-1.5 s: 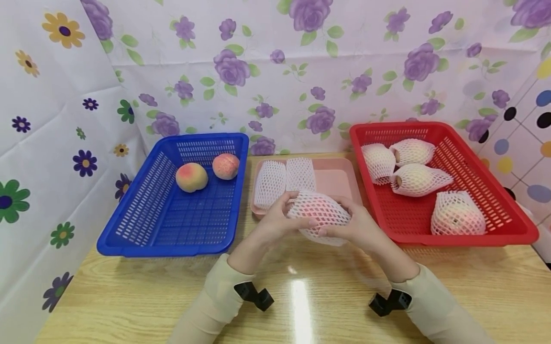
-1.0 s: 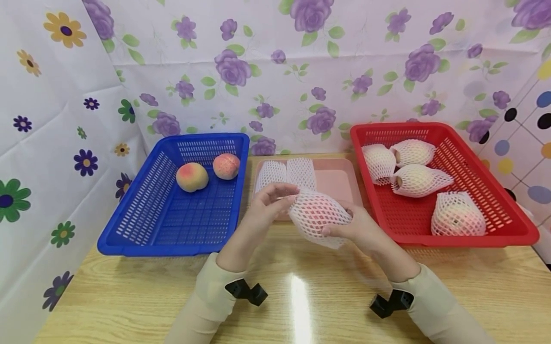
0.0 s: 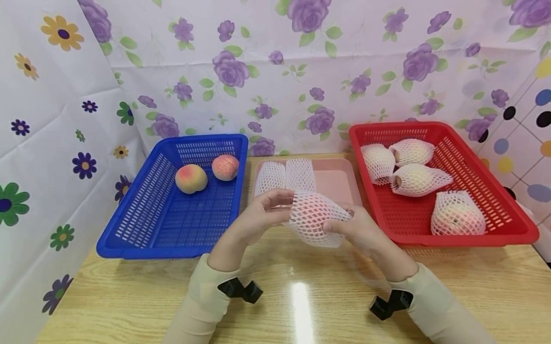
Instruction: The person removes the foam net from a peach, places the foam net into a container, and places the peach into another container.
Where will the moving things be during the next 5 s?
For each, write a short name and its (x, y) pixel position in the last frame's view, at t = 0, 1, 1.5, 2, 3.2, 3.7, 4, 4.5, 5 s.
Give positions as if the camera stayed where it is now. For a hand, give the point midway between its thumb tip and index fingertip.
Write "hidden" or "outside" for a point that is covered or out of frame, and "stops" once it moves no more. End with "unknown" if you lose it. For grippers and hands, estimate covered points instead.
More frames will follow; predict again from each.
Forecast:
pink peach: (313, 215) (305, 214) (302, 211) (301, 212) (307, 219) (302, 211) (298, 212) (289, 219) (277, 220)
white foam net: (319, 219) (320, 220) (320, 217) (322, 220) (336, 233) (343, 228) (347, 227) (348, 227) (348, 222)
left hand: (291, 204) (289, 205) (289, 203) (293, 209) (301, 215) (296, 208) (292, 208) (281, 214) (269, 214)
right hand: (315, 215) (319, 218) (321, 214) (320, 214) (336, 216) (344, 210) (350, 208) stops

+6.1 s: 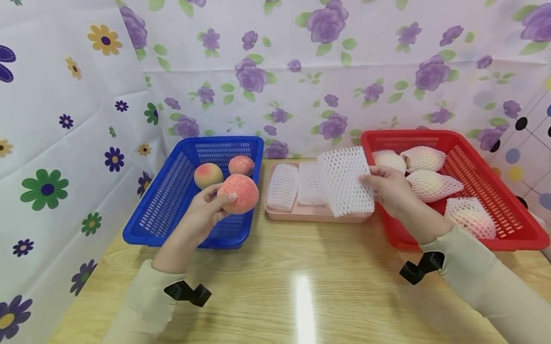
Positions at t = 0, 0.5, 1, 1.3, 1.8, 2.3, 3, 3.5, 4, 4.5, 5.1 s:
pink peach: (238, 194) (217, 189) (204, 187) (200, 189) (196, 196) (197, 197) stops
white foam net: (346, 181) (341, 172) (340, 170) (341, 171) (338, 175) (337, 180) (341, 184) stops
left hand: (232, 189) (216, 185) (202, 184) (199, 187) (195, 193) (195, 196) (194, 196) (191, 194) (189, 186) (197, 172) (224, 161)
right hand: (354, 171) (351, 164) (350, 166) (351, 167) (346, 173) (347, 173) (347, 176) (344, 170) (335, 168) (338, 164) (366, 149)

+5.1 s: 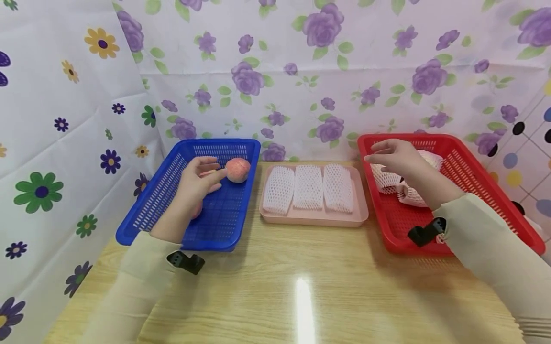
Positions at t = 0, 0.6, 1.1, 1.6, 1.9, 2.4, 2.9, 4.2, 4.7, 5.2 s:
left hand: (219, 165) (275, 176) (307, 186) (341, 200) (353, 206) (371, 213) (378, 216) stops
right hand: (361, 153) (380, 144) (385, 144) (381, 152) (381, 156) (380, 160) (376, 163) (376, 165) (378, 167) (376, 170)

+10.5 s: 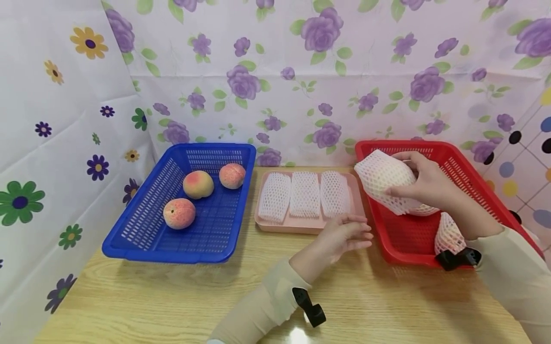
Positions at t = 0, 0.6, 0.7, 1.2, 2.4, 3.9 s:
peach wrapped in white foam net: (387, 181) (373, 198) (369, 198) (355, 210) (317, 218) (318, 224)
left hand: (362, 222) (344, 199) (345, 199) (339, 204) (305, 214) (304, 219)
right hand: (383, 175) (366, 190) (364, 192) (348, 202) (315, 214) (318, 227)

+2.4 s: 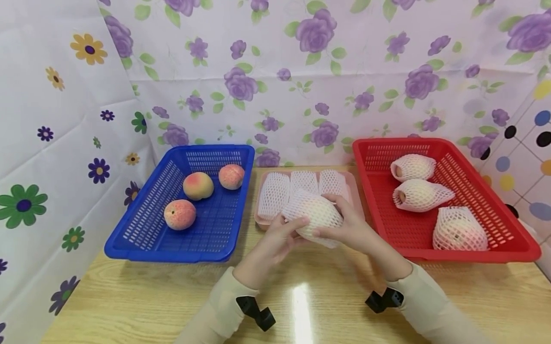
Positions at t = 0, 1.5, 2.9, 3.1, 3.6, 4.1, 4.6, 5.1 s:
left hand: (303, 212) (303, 217) (305, 222) (306, 222) (306, 224) stops
right hand: (313, 212) (316, 225) (312, 224) (312, 224) (315, 227) (315, 224) stops

